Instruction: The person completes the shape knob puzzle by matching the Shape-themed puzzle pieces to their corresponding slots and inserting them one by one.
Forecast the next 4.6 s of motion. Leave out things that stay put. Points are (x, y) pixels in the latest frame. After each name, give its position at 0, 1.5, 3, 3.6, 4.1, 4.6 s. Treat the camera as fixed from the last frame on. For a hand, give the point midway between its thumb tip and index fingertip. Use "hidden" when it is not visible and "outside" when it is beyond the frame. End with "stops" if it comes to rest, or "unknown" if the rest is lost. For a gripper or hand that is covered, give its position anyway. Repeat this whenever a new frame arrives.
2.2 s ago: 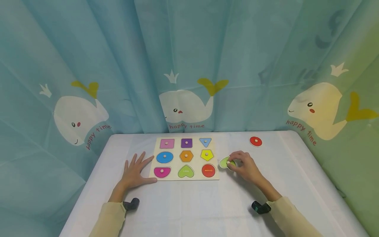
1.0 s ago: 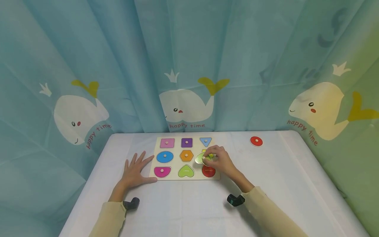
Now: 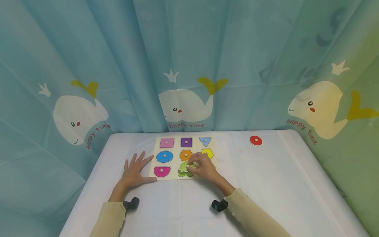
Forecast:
right hand: (187, 168) (185, 172) (202, 155) (219, 146) (232, 138) (250, 133)

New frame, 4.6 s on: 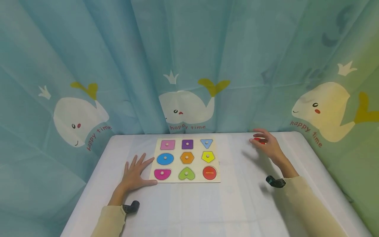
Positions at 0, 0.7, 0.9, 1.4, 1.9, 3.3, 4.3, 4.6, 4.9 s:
red circle puzzle piece: (259, 142) (259, 142) (259, 142) (259, 143) (258, 143) (258, 143) (247, 144) (242, 145) (236, 147)
right hand: (252, 135) (263, 137) (262, 137) (260, 141) (260, 143) (261, 143) (248, 144) (243, 145) (237, 148)

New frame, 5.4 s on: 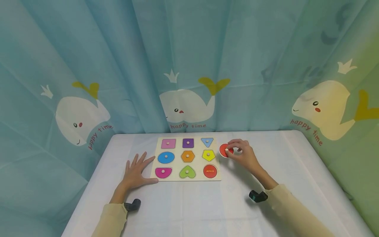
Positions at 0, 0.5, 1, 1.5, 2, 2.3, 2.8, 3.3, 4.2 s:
red circle puzzle piece: (226, 150) (216, 162) (211, 170) stops
right hand: (226, 151) (217, 163) (211, 171) (210, 172) (210, 173) (210, 173) (209, 173) (209, 174) (211, 162)

